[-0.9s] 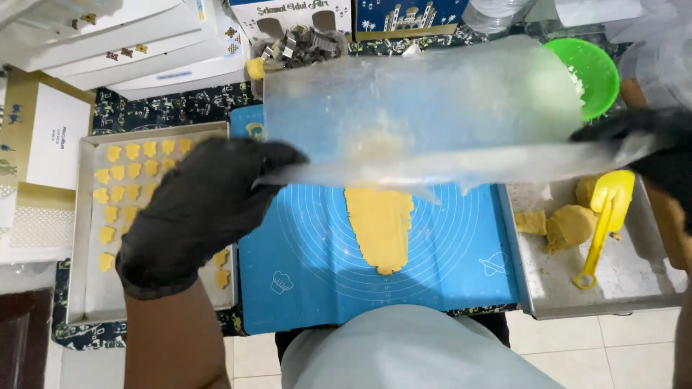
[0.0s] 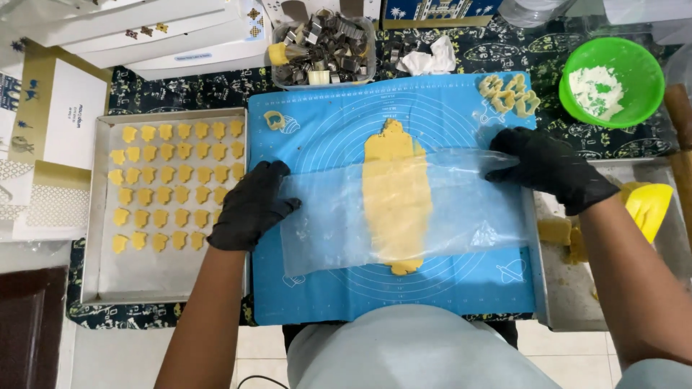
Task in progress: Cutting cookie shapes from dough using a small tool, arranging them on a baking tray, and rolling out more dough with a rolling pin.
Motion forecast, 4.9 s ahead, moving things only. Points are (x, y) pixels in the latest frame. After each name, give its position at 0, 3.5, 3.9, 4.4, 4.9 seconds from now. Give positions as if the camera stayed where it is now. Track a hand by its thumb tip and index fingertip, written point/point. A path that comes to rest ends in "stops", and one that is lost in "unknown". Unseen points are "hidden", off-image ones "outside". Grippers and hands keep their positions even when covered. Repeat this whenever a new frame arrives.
clear plastic sheet: (400, 211) (603, 227) stops
yellow plastic spatula: (647, 214) hidden (475, 157) (469, 154) (469, 154)
small cream cookie cutter: (275, 120) (275, 120) (319, 134) (409, 163) (406, 163)
left hand: (298, 204)/(287, 177) (286, 152)/(274, 117) (277, 131)/(282, 120) (408, 177)/(400, 132) (399, 164)/(395, 122)

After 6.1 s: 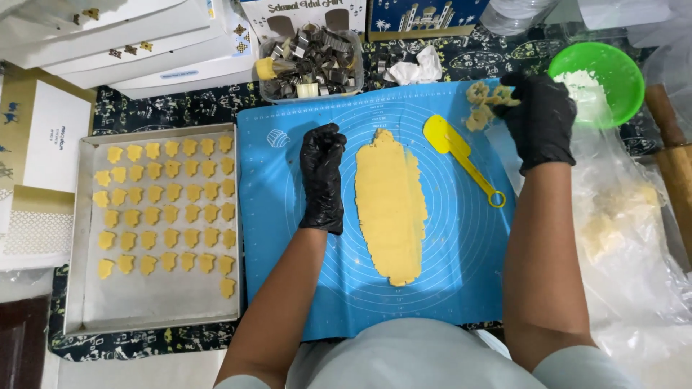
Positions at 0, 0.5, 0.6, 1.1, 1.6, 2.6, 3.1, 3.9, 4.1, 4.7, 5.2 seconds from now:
small cream cookie cutter: (502, 97) (494, 108) (495, 107) (398, 146) (384, 144) (380, 148) (374, 154) (417, 125) (394, 133) (365, 154) (366, 157)
left hand: (338, 143)/(331, 128) (340, 144)/(333, 128) (341, 144)/(335, 129) (383, 164)/(377, 147) (382, 158)/(374, 149) (387, 159)/(373, 161) (369, 160)/(368, 172) (312, 142)/(317, 127) (321, 150)/(329, 123) stops
right hand: (497, 107)/(503, 78) (499, 120)/(490, 98) (499, 113)/(492, 98) (400, 147)/(408, 128) (384, 152)/(387, 147) (386, 156)/(389, 153) (378, 162)/(382, 156) (415, 129)/(426, 117) (392, 143)/(398, 117) (366, 163)/(364, 140) (367, 162)/(366, 143)

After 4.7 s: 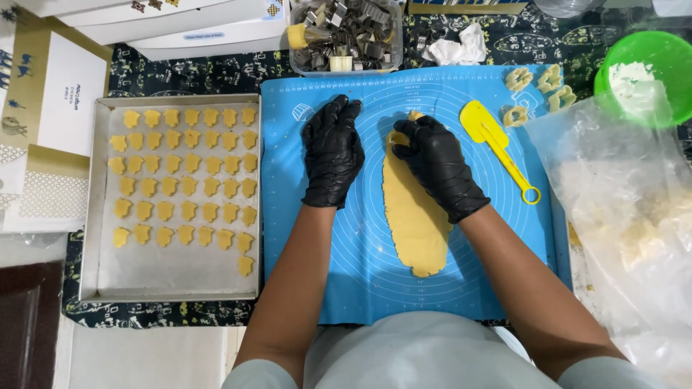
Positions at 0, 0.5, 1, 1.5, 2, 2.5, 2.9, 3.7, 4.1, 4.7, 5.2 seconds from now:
small cream cookie cutter: (399, 139) (396, 142) (399, 142) (395, 138) (424, 126) (418, 136) (416, 135) (416, 130) (466, 101) (398, 160) (397, 159)
right hand: (395, 148)/(395, 124) (394, 148)/(394, 127) (390, 146)/(395, 126) (391, 148)/(396, 144) (422, 136)/(435, 119) (413, 145)/(421, 122) (409, 145)/(417, 125) (412, 142)/(418, 141) (467, 108)/(477, 101) (388, 168)/(395, 144) (388, 166)/(398, 146)

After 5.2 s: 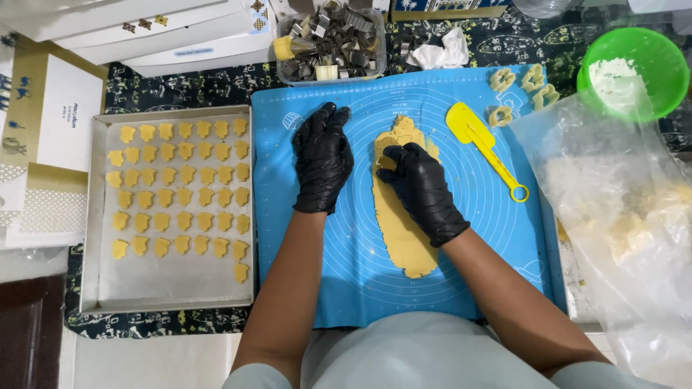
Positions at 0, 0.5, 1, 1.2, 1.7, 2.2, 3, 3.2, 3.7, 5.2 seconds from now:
small cream cookie cutter: (386, 162) (387, 163) (384, 161) (393, 157) (411, 159) (409, 162) (416, 158) (414, 157) (408, 159) (405, 162)
right hand: (377, 169)/(386, 149) (375, 175)/(385, 154) (379, 169)/(386, 166) (386, 161)/(391, 155) (402, 170)/(411, 146) (401, 170)/(400, 148) (415, 163)/(409, 145) (408, 163)/(410, 138) (395, 169)/(404, 146) (379, 122)/(384, 83)

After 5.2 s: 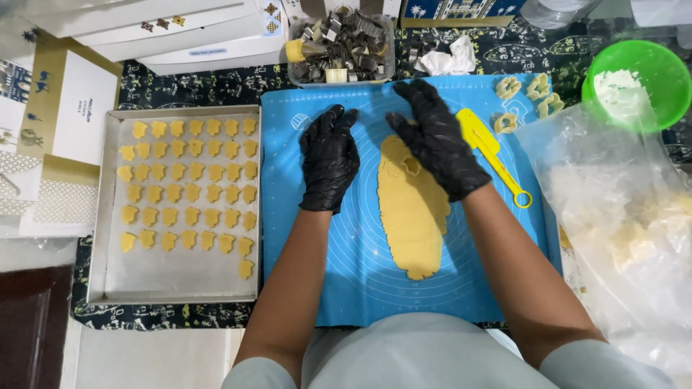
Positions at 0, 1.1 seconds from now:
small cream cookie cutter: (412, 165) (438, 133)
left hand: (350, 139)/(355, 112) (367, 132)/(356, 103)
right hand: (387, 125)/(394, 87) (428, 139)/(442, 121)

